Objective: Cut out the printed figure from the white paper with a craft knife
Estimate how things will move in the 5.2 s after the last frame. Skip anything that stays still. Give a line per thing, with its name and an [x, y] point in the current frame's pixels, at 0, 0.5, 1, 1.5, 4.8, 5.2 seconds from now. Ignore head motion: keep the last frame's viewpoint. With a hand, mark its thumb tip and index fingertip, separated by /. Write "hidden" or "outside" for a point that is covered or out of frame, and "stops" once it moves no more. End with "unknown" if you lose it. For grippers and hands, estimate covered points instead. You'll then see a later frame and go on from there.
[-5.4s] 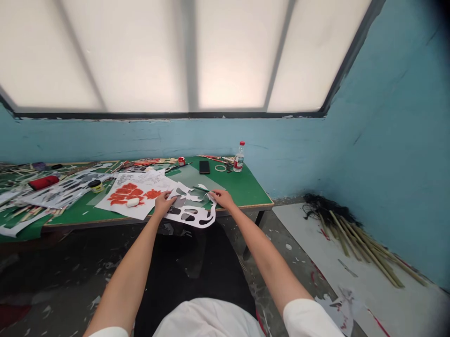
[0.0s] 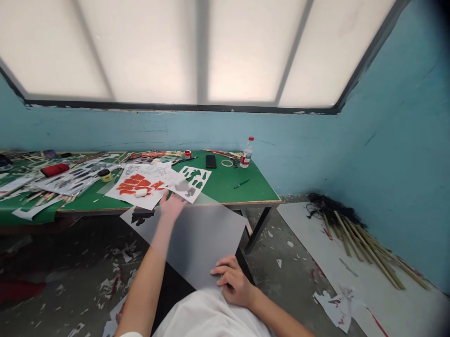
translucent plastic sheet: [193, 236] [197, 232] [207, 221] [213, 222] [159, 196] [157, 192]
left hand: [172, 185]/[180, 184] [180, 188]/[184, 188] [177, 189]/[180, 189] [172, 187]/[177, 189] [181, 194]/[183, 193] [172, 199]/[174, 199]
right hand: [224, 280]/[222, 286] [228, 268]/[225, 275] [258, 241]/[257, 242] [268, 238]/[267, 234] [184, 202]/[183, 205] [181, 208]/[183, 209]

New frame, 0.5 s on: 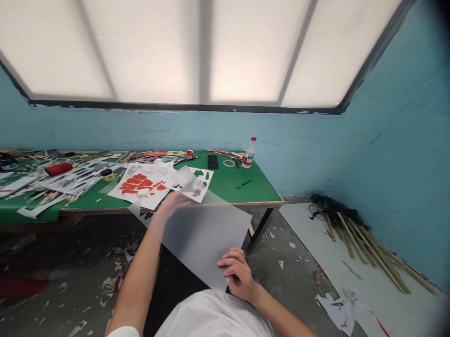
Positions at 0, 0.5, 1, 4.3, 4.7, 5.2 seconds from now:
white paper with cut-out holes and grey printed figure: [195, 183] [195, 183] [195, 183] [195, 183] [195, 183] [211, 190]
translucent plastic sheet: [199, 232] [209, 221] [216, 222] [161, 195] [159, 192] [158, 191]
left hand: [182, 188]/[186, 187] [179, 188]/[182, 189] [174, 187]/[178, 188] [183, 194]/[185, 193] [174, 199]/[176, 198] [174, 196]/[176, 197]
right hand: [230, 268]/[227, 276] [261, 241]/[260, 243] [271, 239]/[270, 235] [186, 202]/[185, 205] [183, 208]/[185, 208] [214, 199]/[216, 192]

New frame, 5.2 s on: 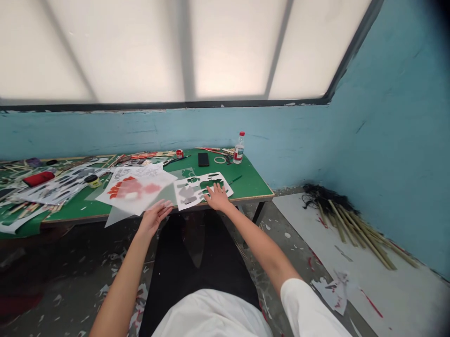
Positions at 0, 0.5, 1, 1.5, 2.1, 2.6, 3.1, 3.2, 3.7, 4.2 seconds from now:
left hand: [163, 199]/[166, 199] [162, 209]/[165, 211] stops

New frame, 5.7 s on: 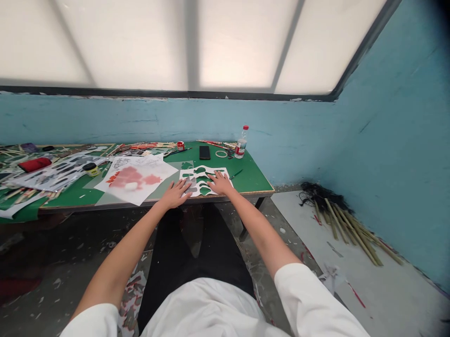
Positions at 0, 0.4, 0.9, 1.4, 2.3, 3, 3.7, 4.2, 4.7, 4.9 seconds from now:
translucent plastic sheet: [146, 183] [147, 186] [149, 190] stops
left hand: [190, 196]/[190, 186] [189, 199]/[189, 188] [187, 205]/[186, 193] stops
right hand: [209, 186]/[209, 177] [204, 187]/[202, 178] [201, 194]/[199, 186] [200, 190]/[200, 183] [199, 190]/[200, 182] [199, 190]/[199, 182] [190, 165]/[193, 163] [186, 158]/[188, 157] [194, 188]/[193, 182] [196, 195]/[193, 188]

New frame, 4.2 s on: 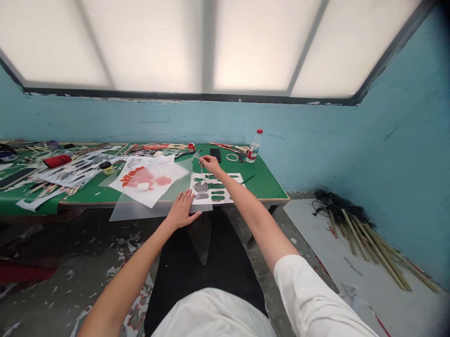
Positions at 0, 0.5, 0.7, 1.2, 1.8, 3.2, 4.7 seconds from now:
translucent plastic sheet: [162, 190] [163, 193] [162, 193] [161, 188] [164, 180] [169, 180] [168, 181]
left hand: [198, 210]/[198, 197] [198, 210]/[198, 197] [196, 209]/[197, 198] [194, 206]/[196, 196] [199, 196]/[200, 188] [195, 193]/[194, 183] [194, 194]/[193, 184]
right hand: [197, 160]/[199, 159] [204, 191]/[203, 185] [206, 199]/[203, 191] [205, 195]/[202, 188] [207, 186]/[206, 180] [209, 185]/[209, 180] [210, 185]/[210, 180]

